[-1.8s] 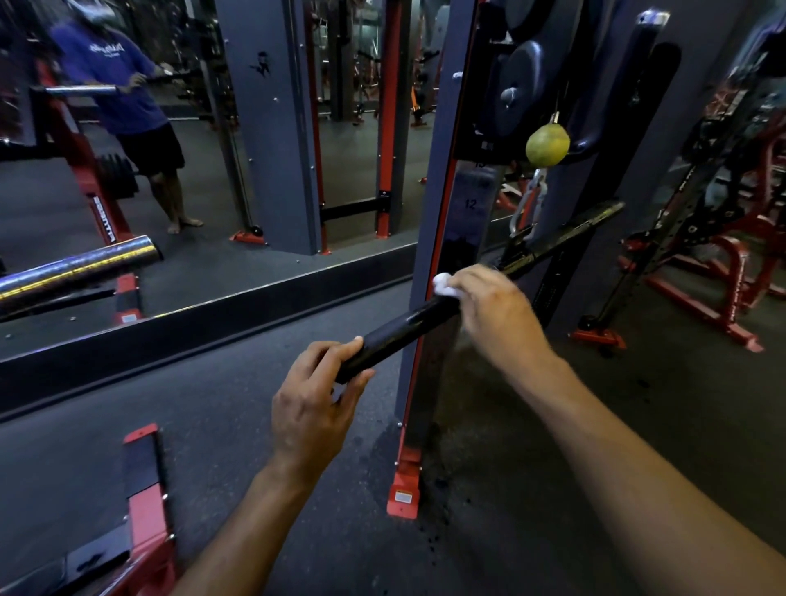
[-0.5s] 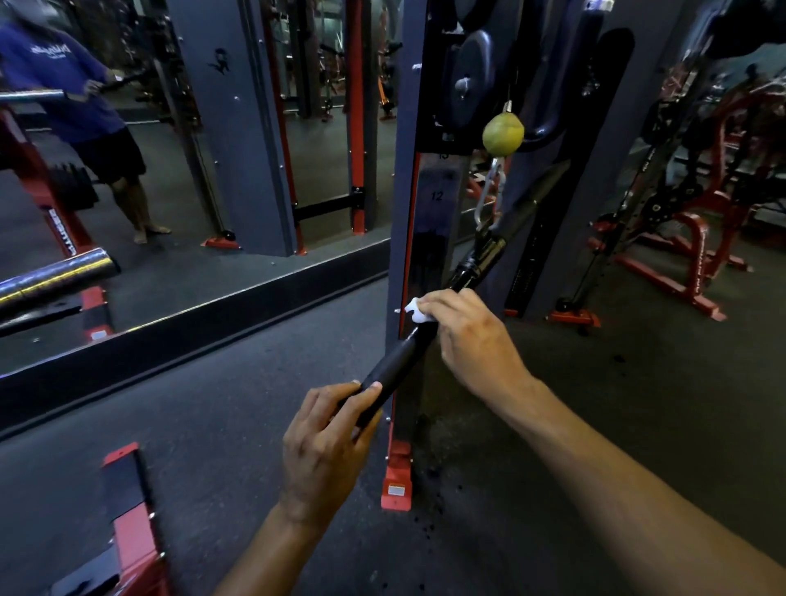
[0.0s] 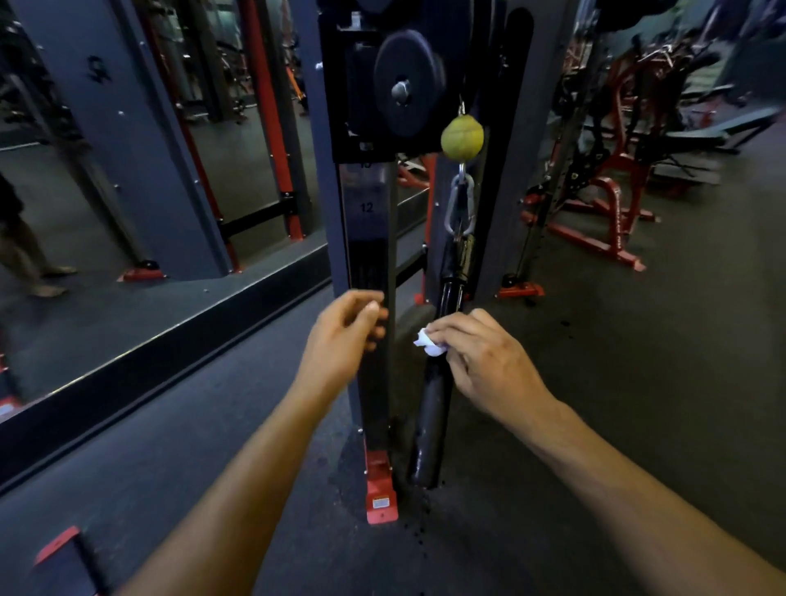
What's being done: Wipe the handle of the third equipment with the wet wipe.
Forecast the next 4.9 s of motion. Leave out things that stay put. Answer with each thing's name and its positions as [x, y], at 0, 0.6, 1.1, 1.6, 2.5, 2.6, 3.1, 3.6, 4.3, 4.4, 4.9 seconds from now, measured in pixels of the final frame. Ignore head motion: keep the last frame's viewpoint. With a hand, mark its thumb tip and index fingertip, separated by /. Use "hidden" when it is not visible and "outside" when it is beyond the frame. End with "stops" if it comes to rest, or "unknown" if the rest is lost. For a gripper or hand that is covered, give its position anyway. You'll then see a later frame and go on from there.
white wet wipe: [430, 343] [484, 334] [468, 335] [445, 397] [448, 407] [446, 403] [480, 398] [488, 380] [505, 424] [501, 390] [546, 456]
black straight cable bar: [454, 270] [465, 261] [459, 276] [440, 290] [449, 309] [445, 308] [443, 263] [445, 265] [441, 262] [446, 261] [464, 265]
left hand: [371, 309]/[385, 302] [469, 234]/[470, 234] [452, 238]/[446, 240] [436, 240]/[429, 247] [437, 259]/[430, 269] [432, 251]/[430, 266] [479, 299]/[471, 290] [483, 293]/[476, 287] [477, 292]/[464, 311] [481, 291]/[471, 309] [474, 292]/[470, 275]
right hand: [449, 349]/[429, 341] [502, 357]/[475, 330] [482, 341]/[466, 318] [464, 406]/[449, 388] [456, 417]/[457, 413] [455, 410]/[458, 410] [495, 423]/[488, 414] [502, 396]/[498, 393] [518, 431]/[512, 428] [514, 398]/[507, 396] [545, 468]/[547, 475]

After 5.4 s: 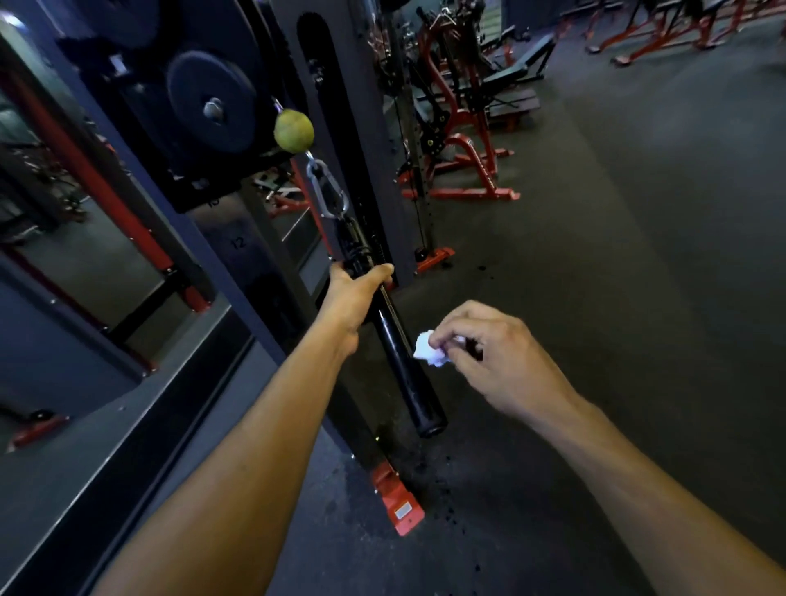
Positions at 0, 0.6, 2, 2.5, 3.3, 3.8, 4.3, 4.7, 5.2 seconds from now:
white wet wipe: [431, 349] [411, 374] [392, 344] [395, 328] [373, 289] [495, 326] [504, 345] [503, 341] [478, 327]
black straight cable bar: [357, 258] [347, 243] [359, 253] [350, 259] [352, 262] [347, 256] [345, 255] [351, 240] [346, 235]
left hand: [393, 262]/[358, 260] [349, 232]/[339, 214] [341, 221]/[360, 234] [330, 232]/[339, 240] [333, 237]/[346, 246] [328, 235]/[341, 246] [407, 274]/[397, 272] [399, 277]/[399, 261] [398, 274]/[397, 257]
right hand: [442, 348]/[430, 349] [413, 382]/[407, 383] [394, 341]/[392, 342] [403, 332]/[400, 331] [382, 291]/[380, 290] [515, 331]/[494, 326] [512, 344]/[497, 343] [509, 342]/[496, 344] [479, 323]/[467, 318]

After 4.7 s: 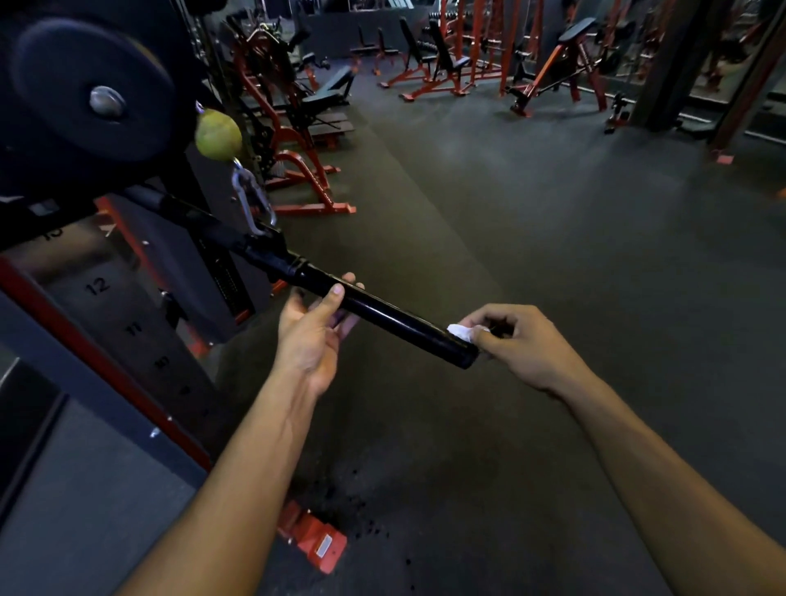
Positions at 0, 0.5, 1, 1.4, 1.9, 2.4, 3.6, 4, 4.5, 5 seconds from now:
white wet wipe: [463, 332] [434, 325] [424, 341] [381, 305] [356, 309] [429, 379] [460, 373] [502, 308] [468, 304] [406, 301]
black straight cable bar: [275, 262] [265, 257] [261, 262] [266, 262] [272, 257] [273, 259] [266, 274] [261, 272] [271, 268] [275, 281]
left hand: [342, 293]/[328, 277] [336, 290]/[324, 274] [311, 270]/[286, 268] [310, 278]/[294, 267] [309, 279]/[301, 269] [303, 282]/[295, 272] [310, 279]/[284, 276] [314, 273]/[294, 275] [360, 309]/[350, 313] [328, 373]/[316, 369]
right hand: [467, 331]/[459, 335] [433, 321]/[424, 319] [424, 338]/[416, 338] [378, 307]/[373, 307] [357, 307]/[352, 307] [428, 377]/[425, 378] [465, 376]/[452, 372] [501, 310]/[491, 304] [469, 305]/[470, 305] [409, 300]/[402, 300]

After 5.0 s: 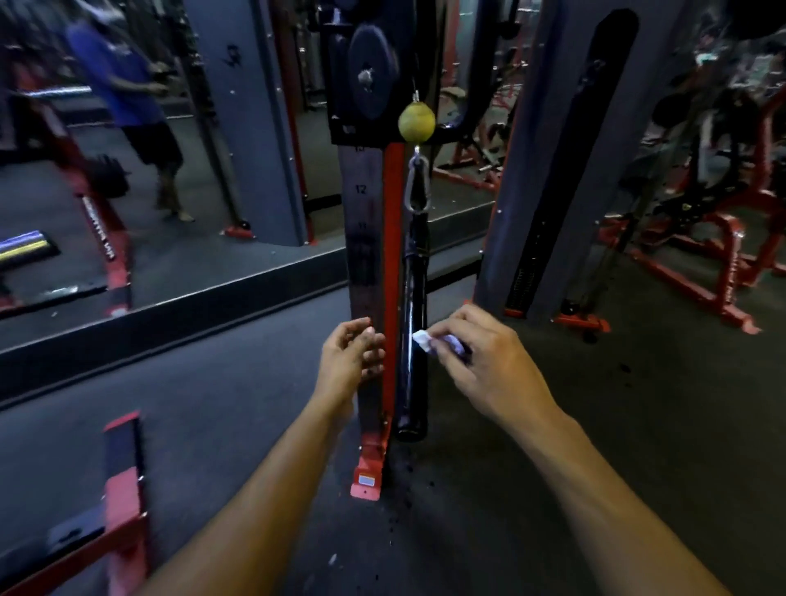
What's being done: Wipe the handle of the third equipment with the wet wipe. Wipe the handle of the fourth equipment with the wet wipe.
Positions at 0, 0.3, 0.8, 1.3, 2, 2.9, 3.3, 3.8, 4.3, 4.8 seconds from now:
white wet wipe: [432, 340] [477, 323] [590, 255] [558, 106] [495, 9] [487, 64] [486, 26] outside [504, 14] [500, 31]
left hand: [370, 335]/[372, 327] [369, 357]/[370, 345] [515, 264]/[510, 249] [468, 121]/[465, 70] [418, 65]/[397, 10] [399, 57]/[399, 6] [402, 58]/[403, 13] stops
right hand: [435, 343]/[431, 337] [479, 325]/[474, 319] [602, 256]/[588, 245] [574, 114]/[560, 97] [514, 13]/[501, 9] [486, 46]/[487, 56] [481, 75]/[481, 85] outside [494, 39]/[488, 19] [487, 57]/[474, 40]

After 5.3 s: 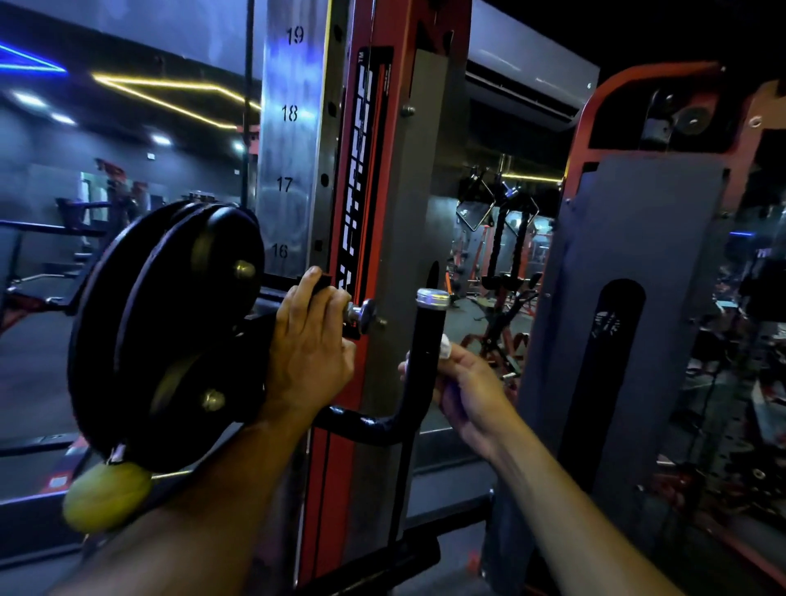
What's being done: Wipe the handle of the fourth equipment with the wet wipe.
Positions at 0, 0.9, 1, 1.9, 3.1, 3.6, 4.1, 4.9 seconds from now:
white wet wipe: [443, 349] [442, 362] [433, 414] [404, 427] [405, 428] [391, 430] [420, 422] [408, 401]
right hand: [424, 357]/[412, 347] [428, 361]/[418, 355] [420, 382]/[407, 385] [396, 417]/[382, 415] [410, 417]/[396, 407] [386, 430]/[371, 421] [419, 402]/[397, 403] [412, 424]/[404, 415]

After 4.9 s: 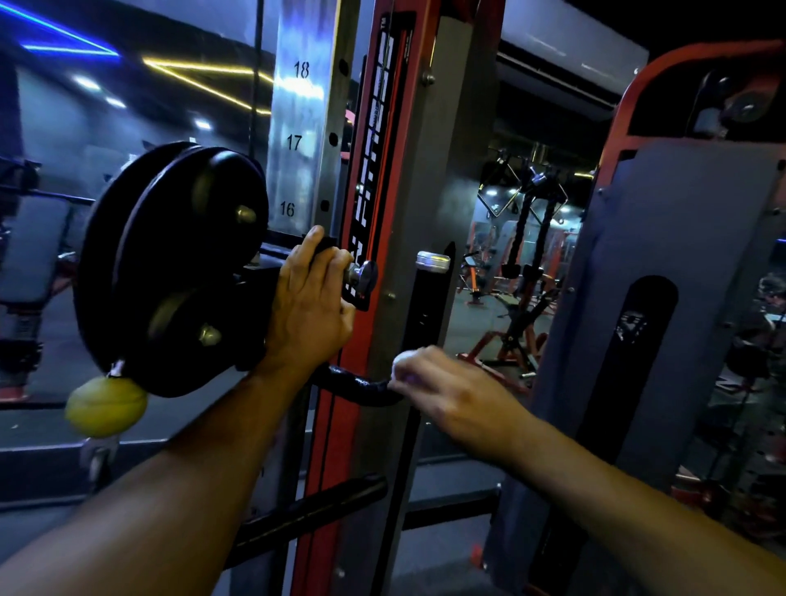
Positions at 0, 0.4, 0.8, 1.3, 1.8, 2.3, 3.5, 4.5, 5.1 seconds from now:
white wet wipe: [403, 362] [410, 338] [402, 360] [371, 380] [344, 398] [346, 402] [313, 377] [307, 379] [314, 374]
left hand: [334, 300]/[339, 256] [335, 302]/[341, 260] [317, 305]/[334, 254] [300, 419]/[299, 349] [298, 424]/[248, 372] [305, 415]/[248, 376] [301, 423]/[245, 380] stops
right hand: [404, 385]/[398, 376] [418, 331]/[420, 330] [389, 394]/[395, 397] [377, 397]/[380, 407] [367, 389]/[350, 391] [352, 382]/[344, 386] [329, 379]/[315, 375] [319, 370]/[325, 372] [343, 386]/[315, 375]

